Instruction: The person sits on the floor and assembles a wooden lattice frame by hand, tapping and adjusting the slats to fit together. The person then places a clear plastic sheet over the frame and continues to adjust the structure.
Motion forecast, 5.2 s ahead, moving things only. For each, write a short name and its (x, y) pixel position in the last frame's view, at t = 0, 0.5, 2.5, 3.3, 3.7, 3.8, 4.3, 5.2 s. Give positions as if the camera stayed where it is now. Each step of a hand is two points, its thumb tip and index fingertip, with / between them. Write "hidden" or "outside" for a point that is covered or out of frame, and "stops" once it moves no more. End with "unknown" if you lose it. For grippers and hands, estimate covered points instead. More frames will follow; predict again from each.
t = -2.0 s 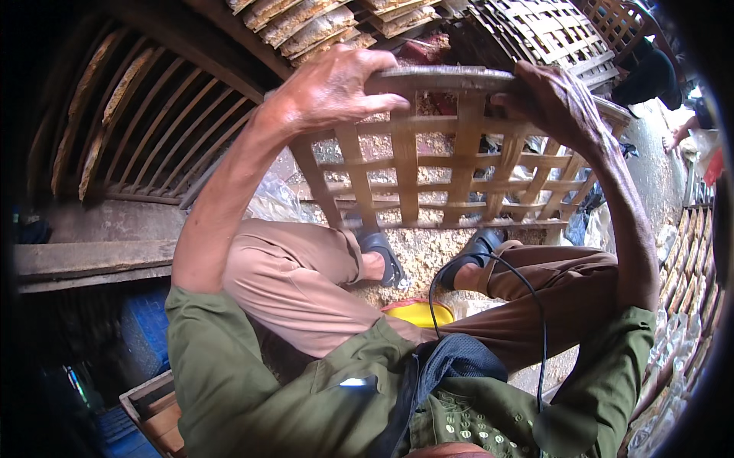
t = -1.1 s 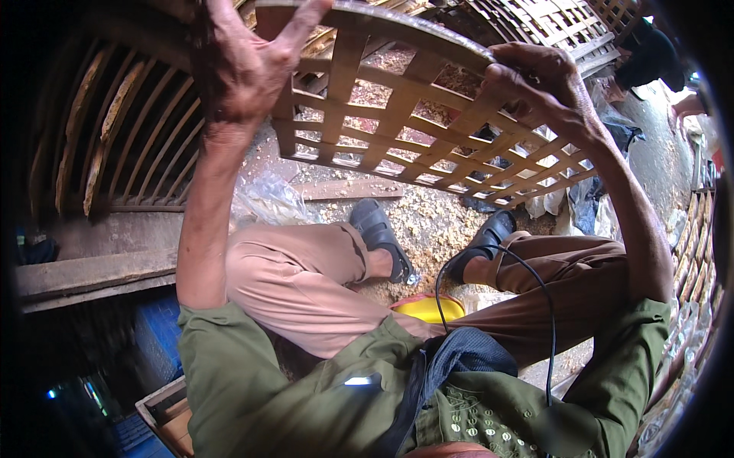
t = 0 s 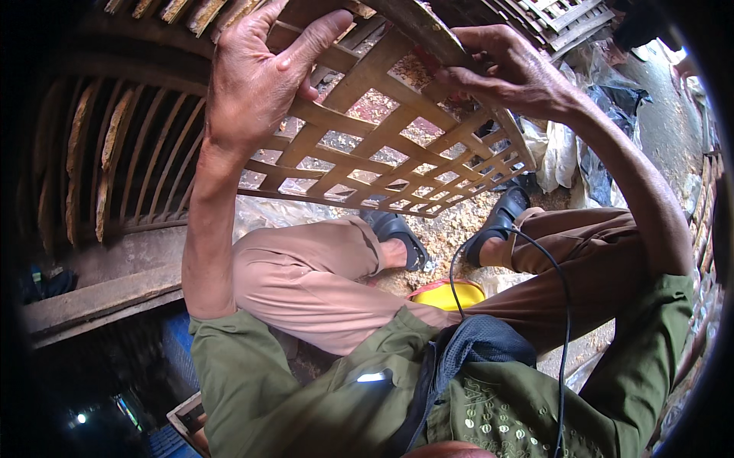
woven bamboo lattice tray: (384, 128) (389, 134) (403, 131) (400, 125) (401, 128) (403, 125) (406, 128) (399, 125)
left hand: (351, 18)/(330, 16) (340, 22)/(320, 25) (355, 36)/(344, 32) (336, 27)/(325, 34) (348, 29)/(339, 38) (351, 32)/(338, 39) (362, 33)/(351, 39) (345, 32)/(336, 44)
right hand: (442, 79)/(430, 60) (462, 106)/(457, 76) (468, 79)/(459, 58) (480, 74)/(477, 59) (476, 83)/(463, 67) (474, 88)/(462, 64) (463, 90)/(449, 47) (478, 88)/(467, 63)

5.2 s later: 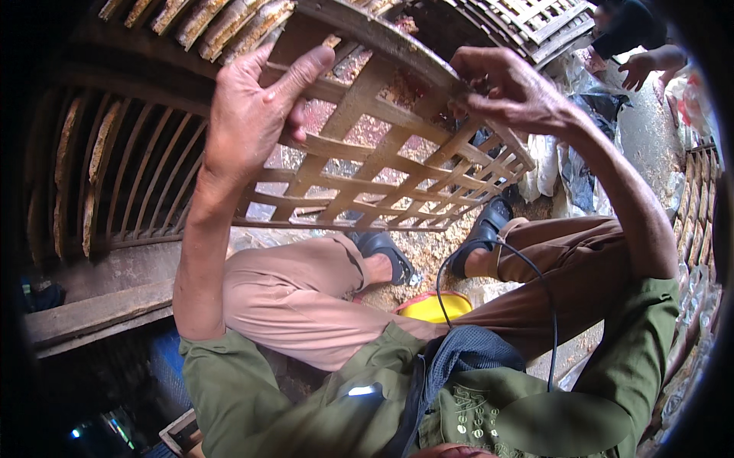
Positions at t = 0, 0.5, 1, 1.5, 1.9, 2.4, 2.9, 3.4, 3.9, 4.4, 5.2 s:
woven bamboo lattice tray: (384, 147) (408, 142) (373, 148) (420, 56) (421, 46) (411, 54) (422, 91) (419, 81) (374, 75) (377, 53) (380, 106)
left hand: (334, 55)/(324, 67) (331, 46)/(320, 58) (339, 53)/(331, 57) (237, 47)/(236, 40) (319, 86)/(326, 76) (309, 82)/(313, 83) (312, 82)/(323, 78) (317, 78)/(317, 93) (265, 44)/(276, 62) (276, 33)/(286, 56) (282, 24)/(304, 48)
right hand: (460, 108)/(449, 83) (458, 95)/(457, 67) (454, 111)/(447, 91) outside/(514, 13) outside/(538, 18) (541, 1)/(522, 16) (556, 1)/(539, 6) (561, 1)/(547, 8) (522, 22)/(503, 38) (467, 61)/outside (452, 148)/(399, 100)

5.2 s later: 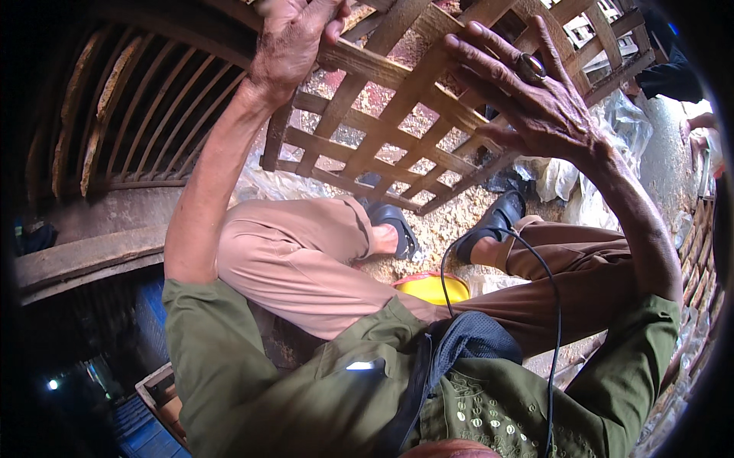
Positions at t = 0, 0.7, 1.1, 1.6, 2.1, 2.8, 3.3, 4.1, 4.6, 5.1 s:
woven bamboo lattice tray: (430, 69) (432, 74) (426, 54) (446, 64) (457, 67) (466, 74) (457, 61) (435, 67) (413, 51) (413, 50)
left hand: outside outside/(358, 14) outside/(352, 8) outside/(370, 18) outside/(375, 19) outside/(389, 25) outside/(386, 22) outside/(337, 9) outside/(310, 4) outside/(295, 8)
right hand: (488, 128)/(448, 68) (490, 134)/(454, 70) (480, 114)/(458, 36) (496, 95)/(463, 34) (488, 62)/(494, 35) (531, 12)/outside (511, 46)/(503, 1) (491, 107)/(464, 46) (488, 119)/(480, 85) (513, 97)/(504, 61)

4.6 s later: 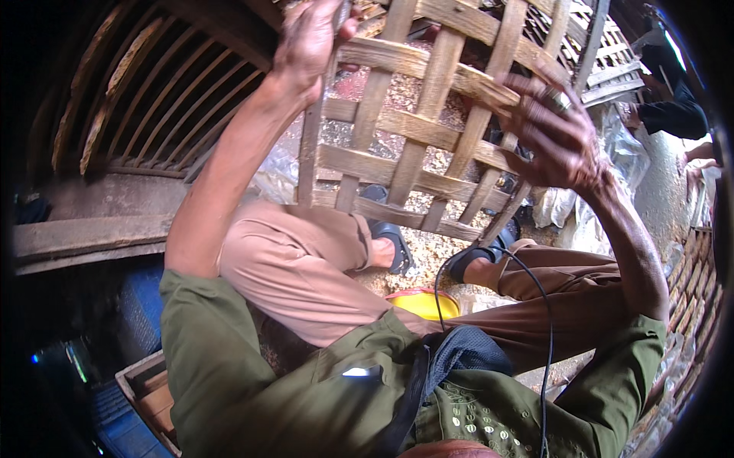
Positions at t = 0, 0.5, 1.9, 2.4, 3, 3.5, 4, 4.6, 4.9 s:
woven bamboo lattice tray: (442, 71) (441, 70) (455, 70) (475, 60) (464, 41) (474, 54) (468, 46) (507, 54) (493, 58)
left hand: outside/(348, 9) outside/(333, 11) outside/(348, 9) outside/(381, 12) outside/(341, 20) outside/(351, 21) outside/(367, 22) outside/(374, 27) outside/(385, 23)
right hand: (503, 145)/(501, 113) (528, 126)/(525, 91) (491, 182)/(461, 114) (464, 189)/(435, 138) (555, 93)/(569, 37) (633, 55)/(612, 47) (517, 112)/(517, 42) (488, 128)/(484, 46) (496, 121)/(474, 70)

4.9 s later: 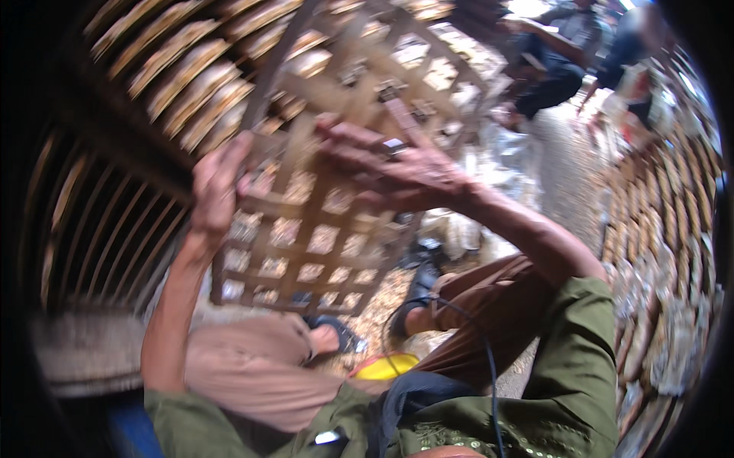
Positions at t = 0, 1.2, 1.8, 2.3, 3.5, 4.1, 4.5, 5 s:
woven bamboo lattice tray: (338, 155) (326, 190) (306, 193) (325, 203) (331, 153) (334, 154) (377, 149) (352, 161)
left hand: (242, 136)/(252, 159) (236, 146)/(248, 165) (245, 146)/(251, 153) (317, 172)/(317, 154) (243, 159)/(275, 142) (262, 175)/(289, 149) (294, 178)/(315, 153) (269, 190)/(290, 161)
right hand: (361, 202)/(329, 169) (363, 204)/(328, 159) (394, 127)/(383, 74) (380, 171)/(382, 161) (358, 197)/(321, 142) (343, 189)/(322, 115) (348, 165)/(321, 86) (361, 173)/(342, 92)

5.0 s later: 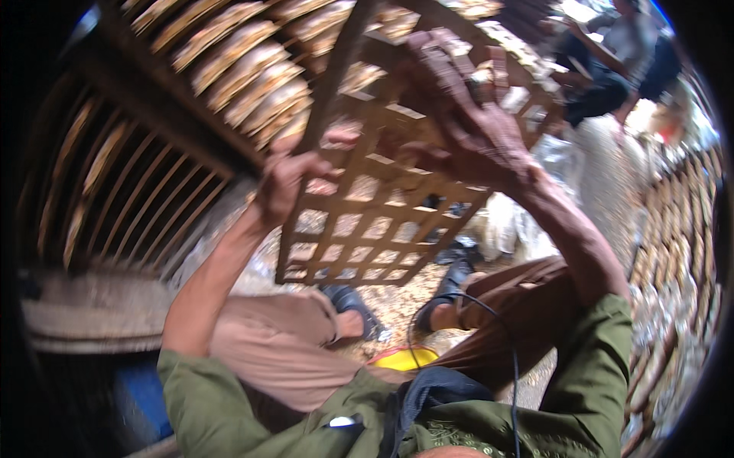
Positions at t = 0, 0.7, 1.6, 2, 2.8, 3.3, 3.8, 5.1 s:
woven bamboo lattice tray: (396, 149) (401, 155) (352, 134) (351, 132) (366, 142) (361, 153) (340, 166) (325, 90)
left hand: (312, 170)/(334, 143) (330, 169)/(360, 143) (260, 151)/(285, 118) (252, 147)/(272, 116) (263, 139)/(286, 112) (248, 146)/(260, 137) (254, 134)/(276, 121) (160, 130)/(174, 121)
right hand: (404, 161)/(390, 80) (364, 161)/(361, 74) (425, 132)/(425, 64) (458, 88)/(497, 51) (488, 70)/(491, 55) (401, 203)/(368, 147) (399, 260)/(347, 233) (453, 82)/(453, 57)

